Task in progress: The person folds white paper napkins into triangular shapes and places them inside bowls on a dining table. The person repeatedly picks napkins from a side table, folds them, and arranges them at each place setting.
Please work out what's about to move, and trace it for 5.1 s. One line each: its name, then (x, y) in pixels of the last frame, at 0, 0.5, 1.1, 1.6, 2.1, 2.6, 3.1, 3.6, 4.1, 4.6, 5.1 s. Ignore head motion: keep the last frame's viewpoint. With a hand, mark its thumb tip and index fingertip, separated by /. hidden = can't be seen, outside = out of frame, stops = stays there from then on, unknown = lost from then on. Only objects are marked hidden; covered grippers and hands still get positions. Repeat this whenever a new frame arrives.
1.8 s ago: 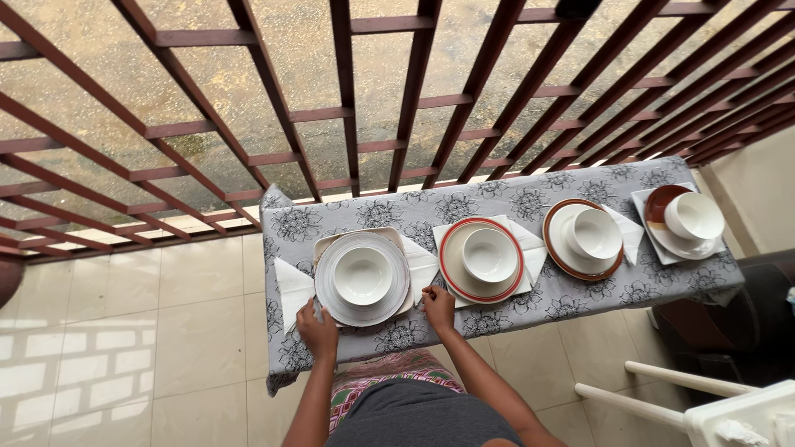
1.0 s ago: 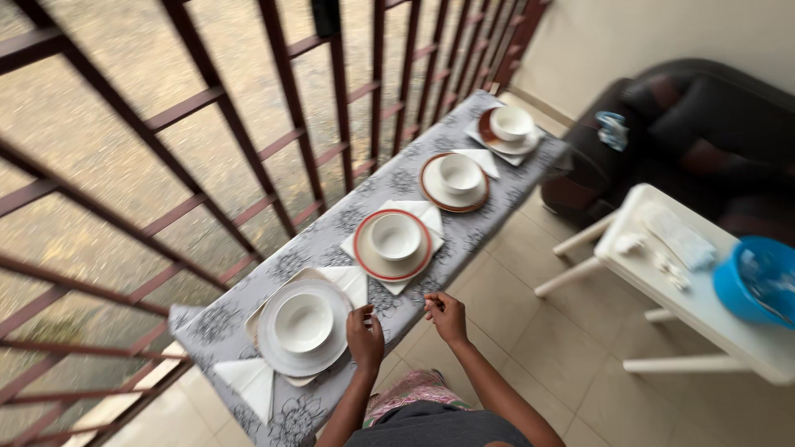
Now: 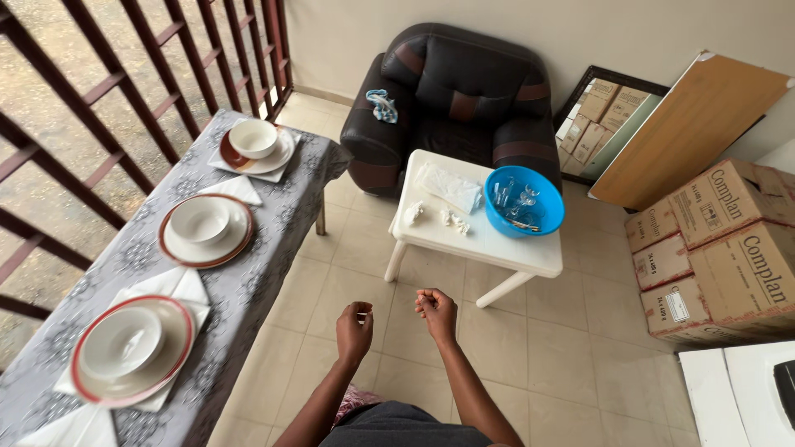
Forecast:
wrinkled white paper napkin: hidden hidden hidden (446, 176) (438, 172) (441, 168) (442, 158) (378, 189) (325, 225) (325, 232) (345, 213)
left hand: (369, 312)/(368, 307) (400, 250)/(400, 249) (413, 215)/(412, 215) (417, 201)/(416, 201) (421, 194)/(421, 195) (418, 193)/(419, 194) (411, 182)/(407, 185) (373, 197)/(372, 201) (320, 221)/(318, 230) (322, 223)/(316, 227) (321, 222)/(310, 224)
right hand: (421, 295)/(418, 293) (443, 254)/(439, 252) (447, 205)/(443, 203) (439, 186)/(439, 181) (430, 190)/(431, 176) (439, 172)/(439, 173) (448, 151)/(445, 157) (377, 155)/(373, 162) (333, 218)/(327, 207) (332, 224)/(320, 217) (353, 189)/(347, 191)

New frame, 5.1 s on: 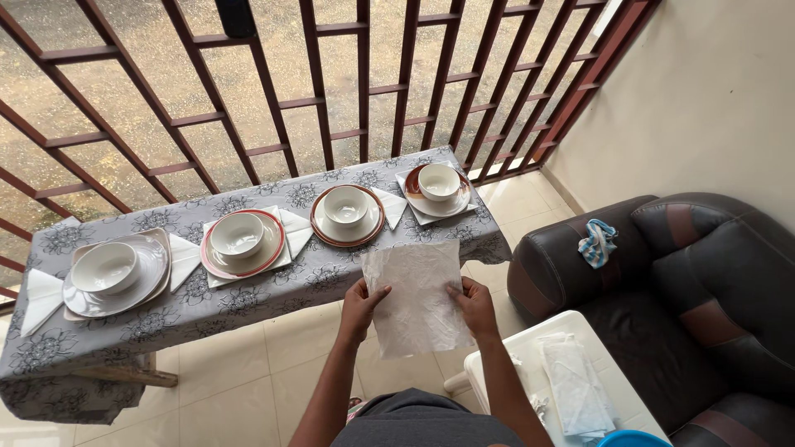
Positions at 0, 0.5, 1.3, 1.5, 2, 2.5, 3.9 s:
left hand: (389, 287)/(386, 280) (390, 282)/(392, 275) (380, 274)/(386, 265) (381, 275)/(386, 265) (363, 263)/(381, 258) (385, 275)/(387, 263) (379, 272)/(401, 274)
right hand: (447, 288)/(443, 284) (460, 292)/(453, 283) (472, 300)/(466, 289) (475, 306)/(467, 297) (473, 309)/(465, 299) (460, 295)/(455, 294) (412, 323)/(408, 309)

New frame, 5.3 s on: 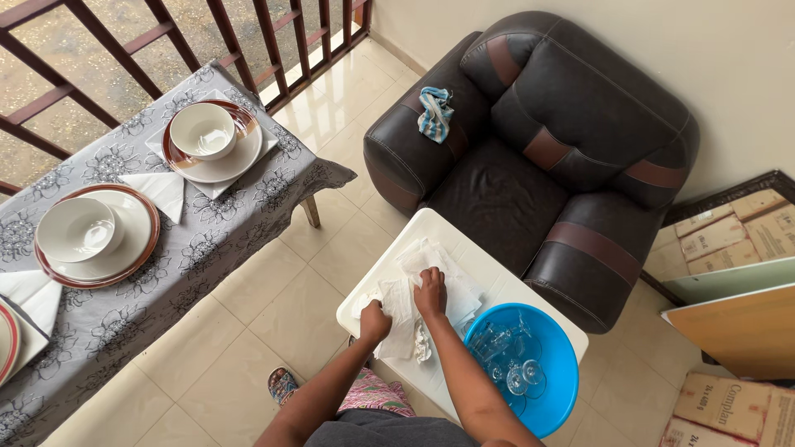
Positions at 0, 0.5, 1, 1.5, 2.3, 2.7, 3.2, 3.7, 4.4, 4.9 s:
wrinkled white paper napkin: (395, 318) (399, 318) (389, 334) stops
smooth white paper napkin: (429, 267) (430, 272) (431, 289) (407, 275) (214, 360) (177, 369) (181, 348) (148, 373) (185, 368) (162, 384)
left hand: (386, 313)/(381, 303) (390, 314)/(381, 314) (409, 296)/(406, 297) (388, 290)/(356, 261) (183, 353)/(205, 317) (157, 346)/(179, 341) (160, 340)/(180, 324) (139, 337)/(182, 312) (203, 337)/(221, 353) (199, 339)/(219, 345)
right hand: (415, 287)/(420, 275) (429, 274)/(437, 278) (446, 272)/(450, 276) (423, 269)/(417, 275) (276, 287)/(255, 290) (243, 295)/(230, 289) (227, 308)/(232, 293) (170, 338)/(165, 329) (165, 329)/(156, 313) (166, 330)/(180, 318)

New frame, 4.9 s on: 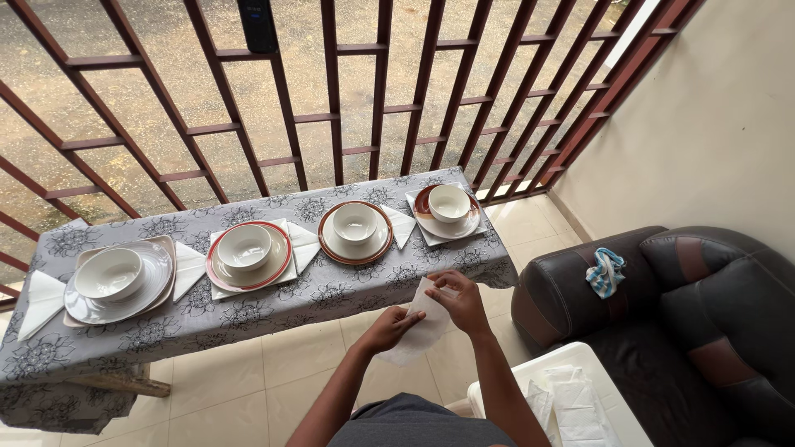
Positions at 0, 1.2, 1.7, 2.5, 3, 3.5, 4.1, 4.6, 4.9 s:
smooth white paper napkin: (419, 323) (424, 325) (434, 308) (461, 300) (437, 313) (388, 302) (353, 303) (356, 307) (367, 309)
left hand: (423, 314)/(422, 330) (416, 306)/(425, 317) (419, 289)/(432, 302) (442, 294)/(445, 284) (414, 292)/(426, 283) (373, 275)/(380, 264) (349, 275)/(358, 271) (351, 281)/(359, 275) (358, 283)/(367, 274)
right hand: (428, 292)/(435, 291) (443, 284)/(449, 272) (449, 310)/(449, 310) (481, 295)/(477, 289) (465, 303)/(458, 294) (423, 300)/(412, 293) (382, 295)/(372, 296) (391, 285)/(381, 277) (389, 297)/(387, 292)

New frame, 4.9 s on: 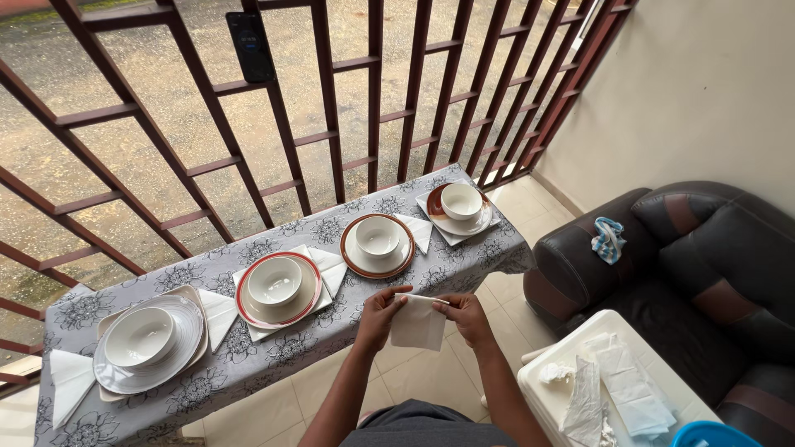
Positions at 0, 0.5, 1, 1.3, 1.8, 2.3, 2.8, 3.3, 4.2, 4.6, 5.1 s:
smooth white paper napkin: (419, 322) (434, 319) (447, 306) (442, 308) (443, 299) (436, 312) (439, 303) (435, 303) (437, 286) (437, 285) (444, 284)
left hand: (406, 297)/(411, 288) (426, 304)/(428, 299) (426, 307)/(430, 298) (422, 306)/(426, 298) (432, 311)/(434, 305) (420, 301)/(430, 305) (422, 293)/(434, 300) (435, 315)/(435, 303) (448, 301)/(453, 301) (438, 291)/(449, 297) (425, 278)/(440, 281)
right hand: (436, 305)/(431, 301) (451, 306)/(447, 303) (468, 303)/(463, 302) (468, 304)/(460, 308) (468, 304)/(460, 300) (465, 317)/(458, 307) (464, 314)/(458, 303) (462, 312)/(454, 305) (455, 301)/(447, 306) (448, 309)/(444, 313) (451, 309)/(448, 313)

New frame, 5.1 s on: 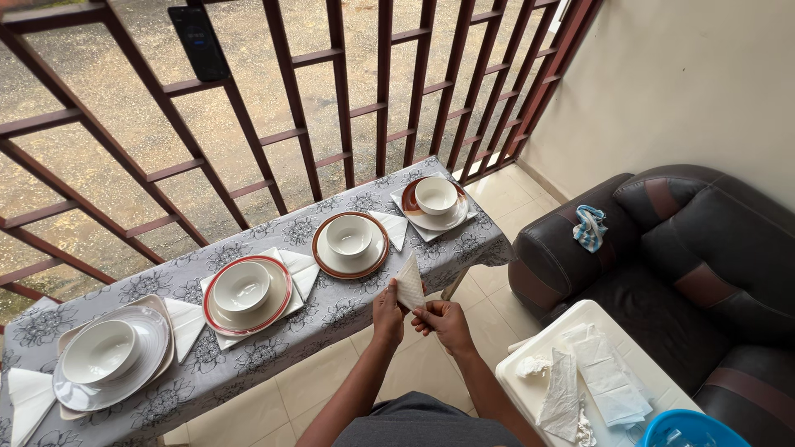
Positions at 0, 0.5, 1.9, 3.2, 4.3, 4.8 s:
smooth white paper napkin: (410, 284) (443, 266) (442, 190) (440, 180) stops
left hand: (391, 280)/(408, 281) (453, 280)/(459, 282) (450, 220)/(453, 227) (443, 225)/(444, 228) (553, 356)/(553, 355) (558, 352)/(558, 352)
right hand: (418, 310)/(415, 314) (455, 296)/(457, 306) (451, 194)/(451, 196) (451, 197)/(450, 194) (595, 357)/(607, 343) (590, 353)/(600, 340)

